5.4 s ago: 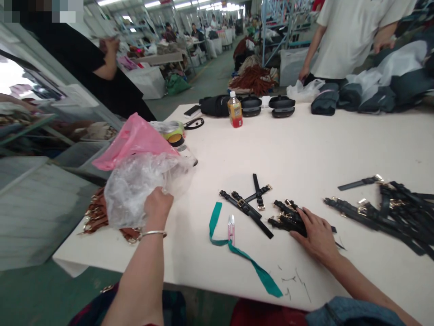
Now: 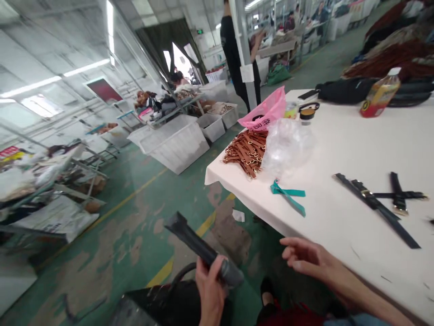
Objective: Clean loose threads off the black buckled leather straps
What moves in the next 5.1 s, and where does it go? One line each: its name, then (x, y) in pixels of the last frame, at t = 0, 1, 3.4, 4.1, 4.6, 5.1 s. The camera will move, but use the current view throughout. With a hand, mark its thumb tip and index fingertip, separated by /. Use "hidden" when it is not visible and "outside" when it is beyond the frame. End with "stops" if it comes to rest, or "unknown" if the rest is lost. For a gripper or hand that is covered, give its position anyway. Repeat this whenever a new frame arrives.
black electric trimmer: (202, 249) hidden hidden outside outside outside

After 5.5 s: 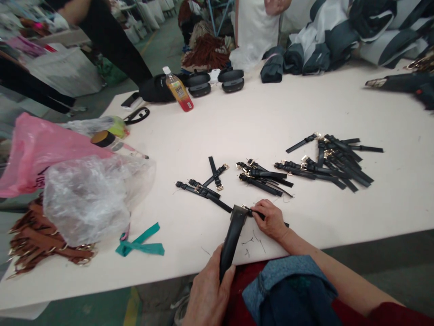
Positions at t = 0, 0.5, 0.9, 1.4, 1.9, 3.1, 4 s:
black electric trimmer: (231, 243) (223, 245) (226, 247) (226, 251) (227, 247) (222, 245) (217, 235)
left hand: (231, 263)/(225, 243) (225, 265)/(220, 250) (226, 269)/(222, 249) (225, 276)/(220, 254) (225, 271)/(221, 250) (207, 270)/(212, 245) (205, 253)/(213, 235)
right hand: (254, 213)/(250, 211) (254, 215)/(251, 211) (250, 214)/(251, 212) (249, 212)/(248, 214) (248, 208)/(248, 211) (244, 212)/(245, 215) (250, 212)/(244, 212)

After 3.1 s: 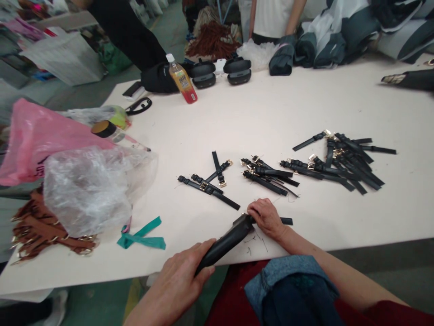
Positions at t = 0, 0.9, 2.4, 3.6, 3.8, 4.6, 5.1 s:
black electric trimmer: (225, 244) (220, 234) (241, 279) (203, 275) (223, 268) (223, 252) (223, 255)
left hand: (209, 269)/(215, 243) (208, 252)/(216, 233) (225, 317)/(232, 277) (194, 311)/(196, 280) (209, 297)/(213, 266) (211, 277)/(216, 250) (213, 280)/(217, 253)
right hand: (248, 210)/(248, 213) (254, 211)/(248, 210) (267, 221)/(265, 217) (262, 227)/(259, 221) stops

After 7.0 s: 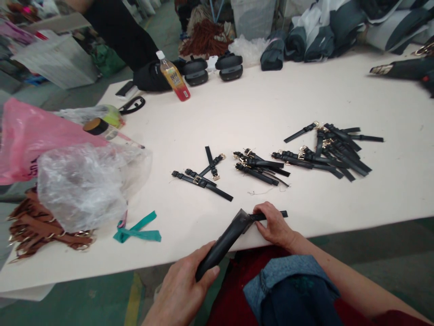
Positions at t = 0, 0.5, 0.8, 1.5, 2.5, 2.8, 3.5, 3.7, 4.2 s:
black electric trimmer: (224, 244) (229, 237) (217, 243) (210, 236) (215, 232) (208, 238) (220, 237) (219, 244) (220, 246)
left hand: (212, 268)/(217, 243) (220, 259)/(223, 235) (207, 265)/(212, 244) (204, 255)/(206, 240) (210, 253)/(211, 238) (203, 260)/(202, 243) (215, 258)/(216, 238) (211, 268)/(213, 247) (214, 270)/(216, 248)
right hand: (260, 222)/(255, 216) (260, 222)/(254, 207) (259, 220)/(253, 208) (259, 220)/(255, 210) (257, 219)/(253, 218) (258, 211)/(255, 212) (255, 217)/(250, 210) stops

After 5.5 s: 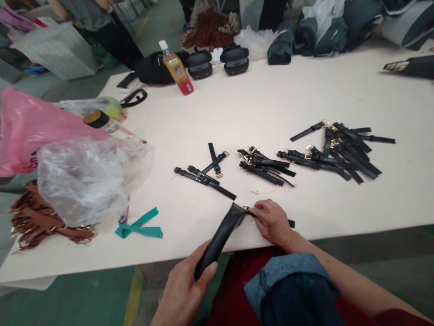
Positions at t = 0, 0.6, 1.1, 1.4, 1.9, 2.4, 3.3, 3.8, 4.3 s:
black electric trimmer: (219, 240) (220, 244) (229, 244) (231, 243) (233, 240) (232, 247) (235, 244) (235, 241) (233, 241)
black buckled leather strap: (267, 216) (267, 216) (268, 217) (268, 217) (268, 217) (266, 218) (268, 207) stops
left hand: (214, 262)/(214, 240) (213, 268)/(215, 246) (223, 271)/(220, 244) (225, 271)/(221, 241) (230, 264)/(223, 236) (227, 271)/(221, 242) (219, 272)/(226, 241) (218, 268)/(228, 236) (217, 267)/(227, 235)
right hand: (257, 218)/(250, 210) (251, 210)/(251, 214) (250, 206)/(250, 210) (251, 204)/(251, 208) (258, 213)/(253, 201) (257, 217)/(257, 214) (259, 214)/(254, 209) stops

